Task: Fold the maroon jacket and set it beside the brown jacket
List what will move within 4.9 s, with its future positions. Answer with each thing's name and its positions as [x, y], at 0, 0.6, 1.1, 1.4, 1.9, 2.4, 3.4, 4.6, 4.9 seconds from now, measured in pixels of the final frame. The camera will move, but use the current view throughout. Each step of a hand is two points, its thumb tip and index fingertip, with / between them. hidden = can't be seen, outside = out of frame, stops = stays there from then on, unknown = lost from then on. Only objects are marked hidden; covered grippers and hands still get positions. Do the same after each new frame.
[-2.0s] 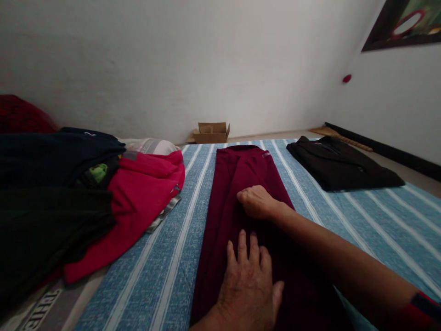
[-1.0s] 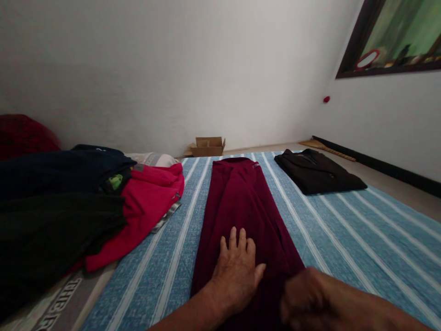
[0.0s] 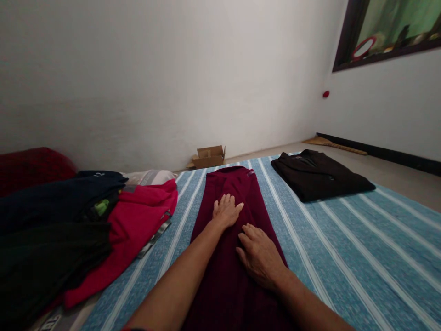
maroon jacket: [234, 243] [233, 234] [231, 227] [233, 228] [234, 230] [234, 229] stops
right hand: [239, 249]/[238, 242] [241, 247]/[238, 242] [256, 215]/[251, 216] [258, 208]/[254, 208] [258, 207]/[256, 213] [266, 199]/[266, 204] [256, 208]/[255, 215] [266, 195]/[267, 201] [266, 192]/[266, 200]

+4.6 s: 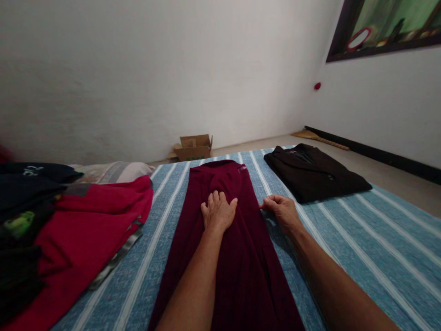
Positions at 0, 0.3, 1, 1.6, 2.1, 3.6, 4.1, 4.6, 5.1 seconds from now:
maroon jacket: [222, 237] [221, 238] [223, 240] [224, 239] [223, 237] [224, 231] [222, 229] stops
right hand: [262, 199]/[263, 206] [264, 197]/[263, 206] [253, 209]/[249, 206] [254, 208]/[250, 215] [248, 210]/[247, 216] [240, 179]/[239, 180] [254, 183]/[256, 189] [290, 211]/[283, 205] [251, 223]/[247, 221]

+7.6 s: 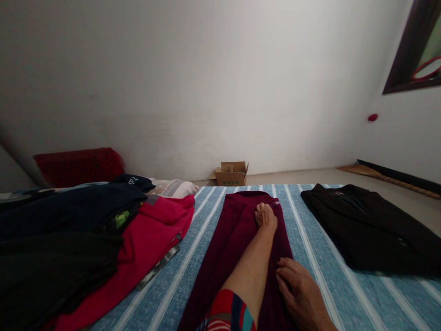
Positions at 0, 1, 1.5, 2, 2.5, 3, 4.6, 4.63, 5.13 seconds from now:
left hand: [268, 213]/[269, 209] [257, 203]/[259, 202] [258, 205]/[258, 203] [267, 204]/[275, 203] unknown
right hand: [281, 277]/[275, 283] [281, 272]/[273, 278] [281, 271]/[275, 279] [281, 271]/[276, 280] [280, 271]/[276, 280] [280, 271]/[277, 281] [272, 278]/[272, 280] [273, 278]/[272, 281] [279, 276]/[282, 287]

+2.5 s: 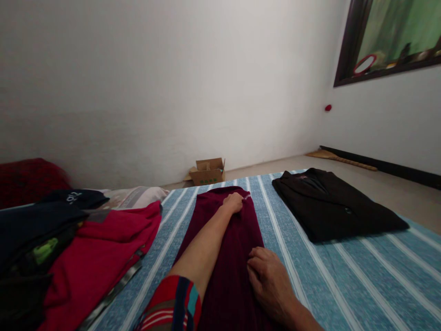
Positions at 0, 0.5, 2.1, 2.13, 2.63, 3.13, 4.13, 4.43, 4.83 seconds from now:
maroon jacket: [223, 255] [224, 256] [224, 261] [224, 261] [225, 260] [225, 259] [224, 262] [221, 265] [220, 268]
right hand: [253, 267]/[249, 277] [252, 267]/[250, 278] [244, 276]/[245, 278] [246, 276]/[245, 279] [251, 272]/[252, 284] [251, 279]/[250, 286] [248, 277]/[245, 285] [249, 280]/[245, 288] [250, 283]/[246, 292]

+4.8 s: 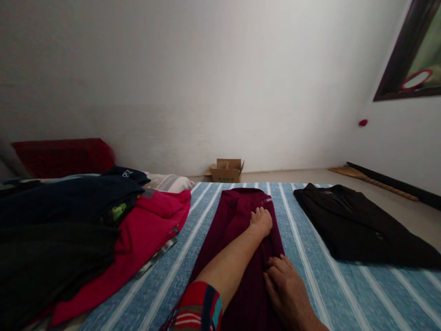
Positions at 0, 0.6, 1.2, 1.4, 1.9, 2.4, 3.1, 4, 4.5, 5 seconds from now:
maroon jacket: [240, 256] [241, 257] [244, 258] [245, 259] [245, 258] [244, 255] [246, 251] stops
left hand: [266, 217]/[266, 213] [267, 220]/[270, 216] [274, 221]/[273, 212] [271, 220]/[273, 214] [278, 224]/[275, 215] [269, 220]/[272, 215] [264, 209]/[259, 203] [275, 211]/[269, 207] [272, 211]/[270, 208] [274, 214]/[270, 210]
right hand: [270, 274]/[265, 281] [270, 275]/[265, 282] [268, 273]/[267, 283] [268, 272]/[267, 283] [271, 266]/[269, 276] [272, 233]/[266, 224] [268, 230]/[268, 219] stops

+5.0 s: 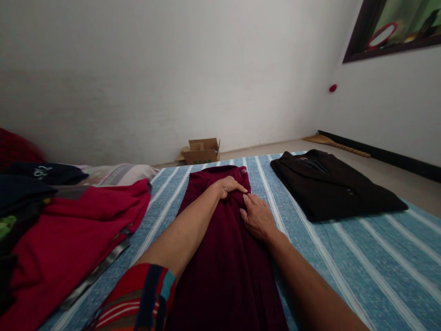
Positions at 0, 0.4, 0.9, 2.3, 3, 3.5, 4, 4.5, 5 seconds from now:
maroon jacket: [223, 240] [223, 240] [222, 242] [220, 247] [219, 247] [221, 246] [223, 243] [222, 245] [216, 257]
left hand: [248, 193]/[243, 189] [244, 194]/[239, 187] [245, 192]/[237, 186] [233, 205]/[227, 197] [238, 204]/[231, 198] [226, 190]/[221, 186] unknown
right hand: [241, 210]/[242, 197] [240, 209]/[241, 197] [237, 211]/[237, 200] [235, 215]/[240, 200] [234, 213]/[240, 201] [235, 220]/[243, 204] [234, 219]/[244, 203] [237, 225]/[243, 209] [243, 222]/[243, 212]

